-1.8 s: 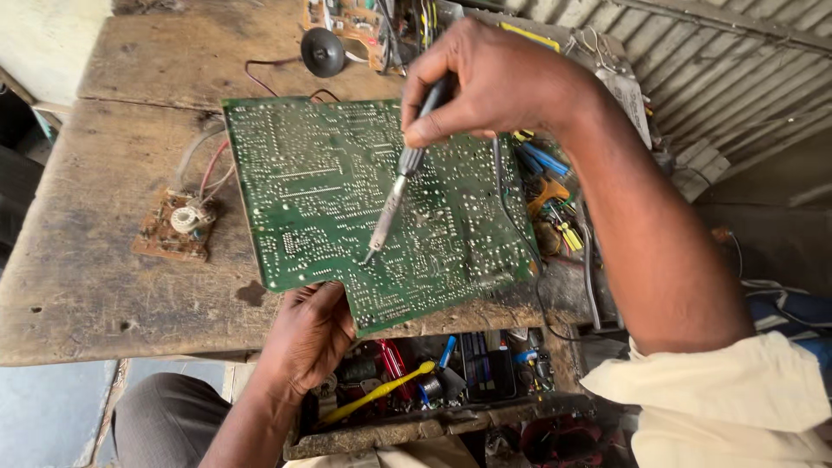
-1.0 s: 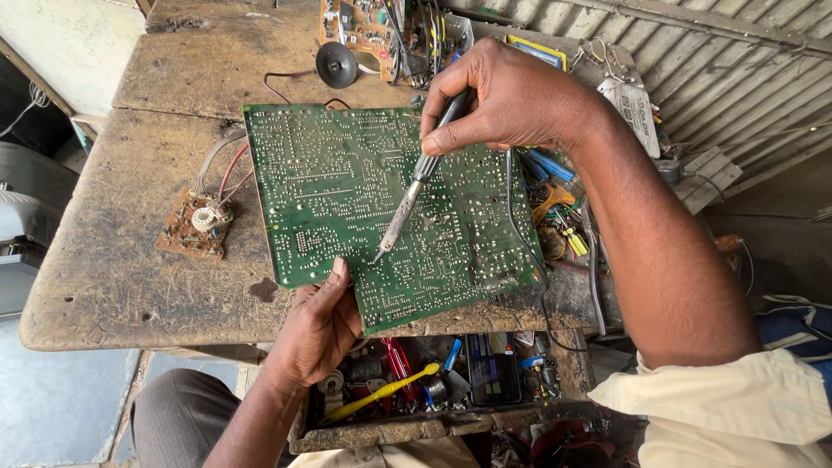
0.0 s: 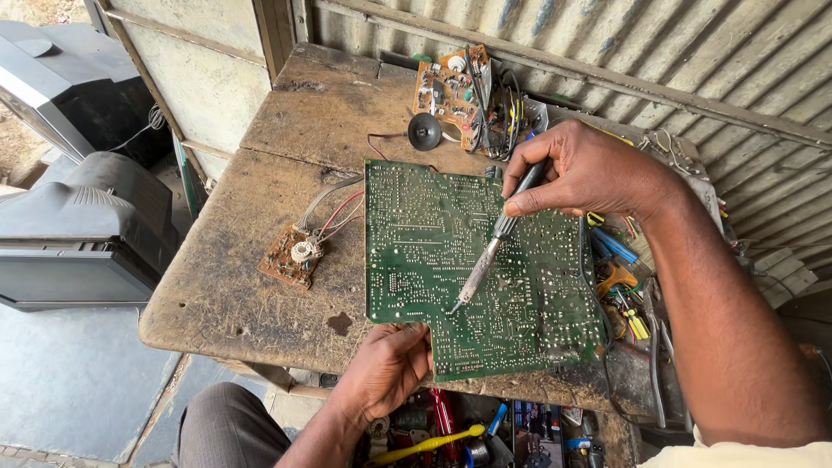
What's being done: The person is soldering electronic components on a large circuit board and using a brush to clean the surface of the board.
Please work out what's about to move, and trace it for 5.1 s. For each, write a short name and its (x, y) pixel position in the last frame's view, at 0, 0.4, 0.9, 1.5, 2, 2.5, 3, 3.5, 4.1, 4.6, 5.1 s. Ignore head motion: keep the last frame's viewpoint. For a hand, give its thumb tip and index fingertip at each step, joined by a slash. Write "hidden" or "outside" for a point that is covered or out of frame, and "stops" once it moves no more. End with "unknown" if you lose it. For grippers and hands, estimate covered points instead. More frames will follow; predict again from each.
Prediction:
soldering iron with black handle: (503, 229) (504, 229) (505, 227) (508, 229) (506, 229) (505, 228) (493, 226) (486, 232) stops
large green circuit board: (481, 269) (483, 269) (484, 268) (484, 270) (483, 270) (484, 270) (481, 270) (483, 271) (467, 272) (457, 262) (456, 263)
left hand: (422, 320)/(430, 322) (424, 323)/(430, 325) (424, 323)/(429, 334) (425, 323)/(431, 335) (424, 324)/(431, 333) (425, 324)/(434, 333) (425, 323)/(432, 329) (423, 325)/(430, 326) (417, 326)/(427, 327) (413, 325)/(413, 306) (415, 321)/(426, 315)
right hand: (513, 214)/(513, 201) (514, 214)/(509, 198) (518, 215)/(511, 198) (519, 217)/(512, 201) (518, 216)/(511, 203) (514, 212)/(508, 195) (499, 211)/(496, 197) (491, 217)/(487, 203) (487, 214)/(486, 200) (488, 209)/(488, 194) (484, 211)/(484, 193)

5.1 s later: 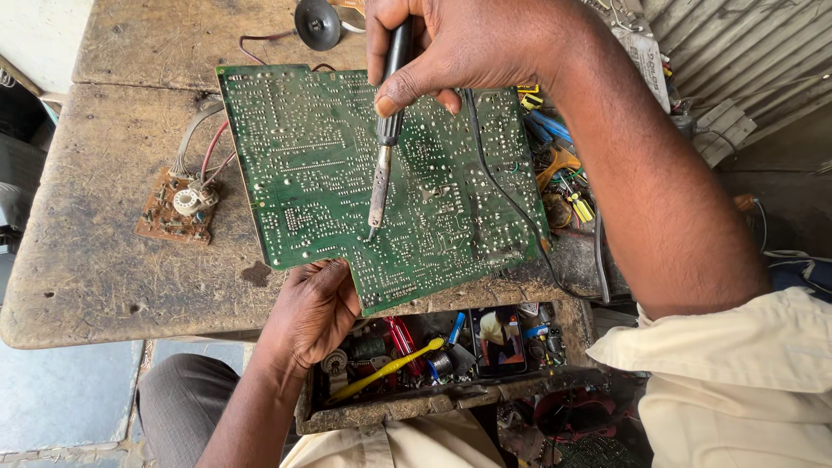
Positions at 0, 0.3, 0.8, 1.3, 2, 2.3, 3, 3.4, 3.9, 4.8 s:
large green circuit board: (381, 183) (381, 183) (379, 184) (385, 187) (408, 195) (410, 196) (406, 198) (407, 196) (393, 195) (403, 199)
left hand: (345, 256)/(358, 247) (343, 257)/(359, 253) (345, 256)/(361, 246) (335, 262)/(341, 249) (346, 267)/(346, 267) (351, 268)/(354, 270) (353, 270)/(362, 261) (355, 267)/(361, 271) (345, 278)/(342, 273) (348, 271)/(356, 262)
right hand: (380, 109)/(379, 86) (381, 106)/(380, 84) (386, 111)/(386, 89) (393, 107)/(392, 87) (399, 119)/(396, 101) (391, 116)/(386, 99) (388, 116)/(386, 99) (387, 116)/(386, 99) (391, 115)/(393, 96) (398, 126)/(394, 109)

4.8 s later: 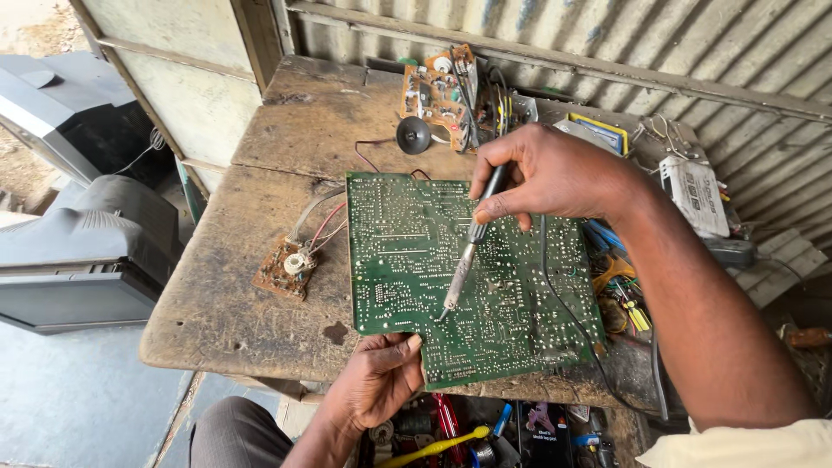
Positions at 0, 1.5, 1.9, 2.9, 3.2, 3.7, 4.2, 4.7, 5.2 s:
soldering iron with black handle: (476, 233) (486, 234) (502, 248) (540, 384) (527, 397) (503, 395) (507, 367) stops
large green circuit board: (471, 277) (476, 278) (476, 276) (477, 277) (477, 277) (473, 272) (460, 263) stops
left hand: (414, 336)/(423, 328) (416, 336)/(411, 336) (416, 336)/(418, 324) (418, 340)/(412, 348) (418, 340)/(415, 348) (419, 340)/(424, 328) (414, 338)/(419, 322) (411, 340)/(417, 326) (416, 343)/(429, 324)
right hand: (481, 220)/(478, 205) (488, 220)/(488, 201) (508, 235)/(514, 222) (557, 413)/(580, 385) (529, 436)/(553, 410) (509, 448)/(513, 422) (518, 415)/(518, 369) (520, 421)/(518, 367) (509, 411)/(514, 367)

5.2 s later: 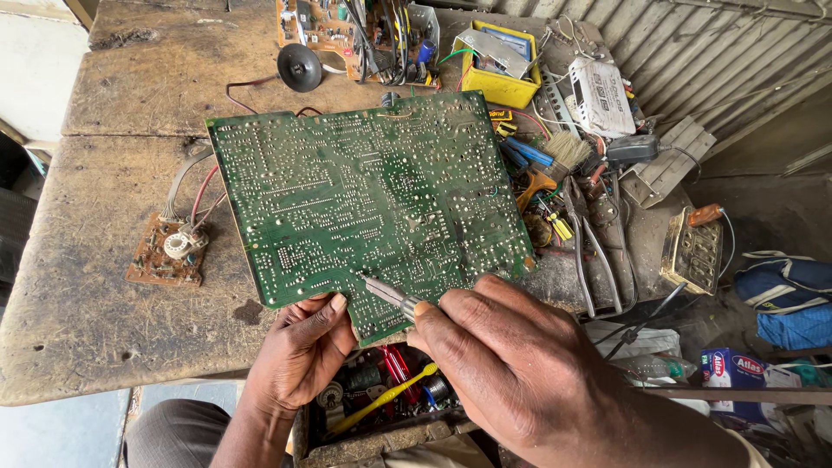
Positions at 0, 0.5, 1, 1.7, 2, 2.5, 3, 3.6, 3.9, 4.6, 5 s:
soldering iron with black handle: (411, 309) (412, 308) (413, 308) (416, 306) (416, 303) (419, 301) (420, 301) (421, 296) (430, 302) (429, 304) (424, 296)
large green circuit board: (374, 209) (375, 203) (372, 201) (373, 202) (372, 201) (372, 201) (370, 202) (377, 205) (393, 215) (379, 209) (374, 208)
left hand: (339, 300)/(350, 277) (338, 298)/(346, 280) (336, 298)/(342, 282) (335, 295)/(337, 285) (332, 295)/(328, 290) (328, 294)/(332, 279) (322, 296)/(332, 269) (329, 291)/(335, 284) (338, 296)/(335, 295) (334, 300)/(333, 300) (328, 301)/(328, 295)
right hand: (423, 354)/(418, 306) (443, 364)/(417, 307) (441, 366)/(426, 316) (440, 354)/(427, 311) (446, 359)/(426, 309) (433, 349)/(428, 297) (432, 345)/(427, 293) (449, 333)/(435, 295) (450, 341)/(448, 305) (441, 338)/(444, 299) (441, 339)/(440, 290)

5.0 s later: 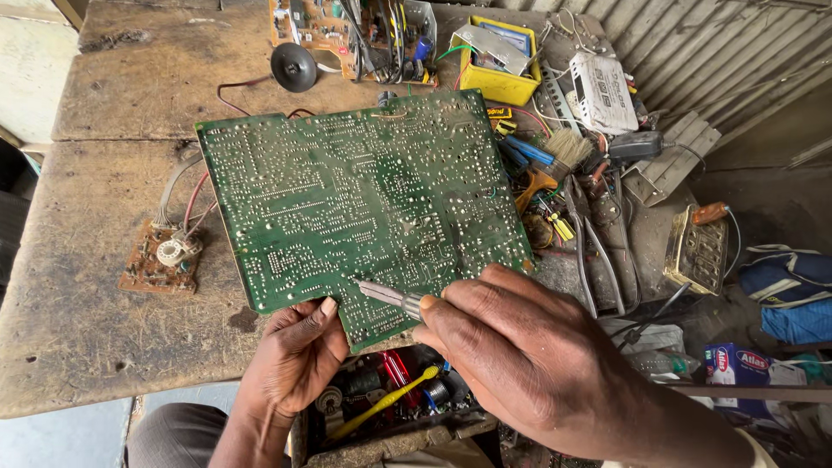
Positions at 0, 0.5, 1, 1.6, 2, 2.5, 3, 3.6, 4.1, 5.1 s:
soldering iron with black handle: (413, 307) (419, 308) (410, 308) (399, 328) (405, 342) (388, 340) (378, 326) (404, 313) (407, 309) (782, 248)
large green circuit board: (368, 212) (369, 212) (369, 211) (386, 222) (387, 221) (387, 219) (376, 215) (362, 208) (363, 207) (351, 217)
left hand: (323, 306)/(322, 300) (326, 307)/(329, 295) (326, 306)/(330, 294) (335, 305)/(334, 302) (335, 303)/(344, 289) (333, 299)/(336, 295) (333, 300)/(333, 324) (322, 304)/(325, 290) (323, 302)/(323, 286) (313, 314)/(315, 292)
right hand: (431, 350)/(429, 302) (428, 352)/(432, 303) (427, 344)/(426, 300) (437, 352)/(443, 321) (431, 378)/(440, 338) (425, 389)/(424, 350) (423, 350)/(418, 310) (421, 350)/(416, 302) (422, 352)/(418, 303) (796, 261)/(824, 257)

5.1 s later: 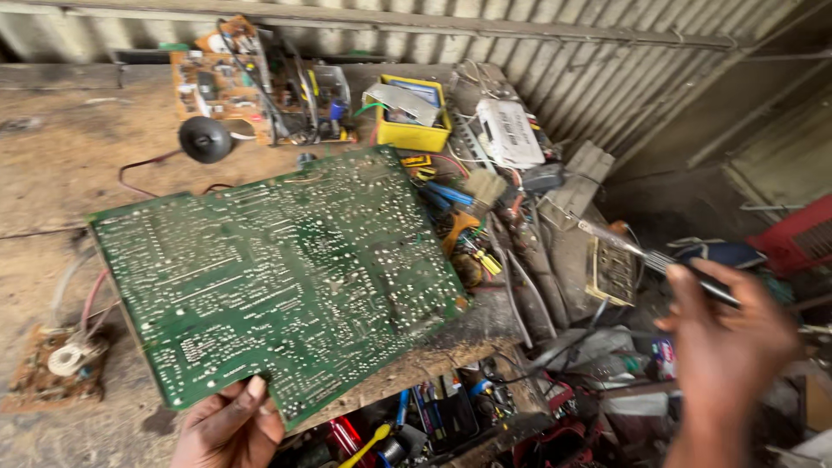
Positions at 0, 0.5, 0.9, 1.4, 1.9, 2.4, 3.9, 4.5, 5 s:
soldering iron with black handle: (659, 263) (581, 245) (563, 252) (565, 262) stops
large green circuit board: (283, 279) (272, 284) (264, 288) (278, 285) (284, 281) (281, 284) (309, 285) (316, 282) (318, 281)
small yellow screwdriver: (485, 259) (485, 259) (485, 259) (482, 259) (494, 246) (476, 256) (296, 388) (307, 370) (297, 375)
left hand: (251, 390)/(251, 365) (235, 391)/(241, 379) (224, 391)/(236, 389) (233, 383)/(240, 371) (238, 380)/(240, 379) (238, 387)/(243, 354) (250, 369)/(248, 377) (257, 374)/(255, 385) (258, 373)/(253, 387)
right hand: (678, 269)/(698, 262) (582, 247)/(597, 246) (547, 262)/(556, 253) (482, 270)/(492, 254) (497, 252)/(498, 232) (475, 263)/(477, 245) (328, 381)/(329, 352) (333, 367)/(335, 347) (328, 373)/(328, 348)

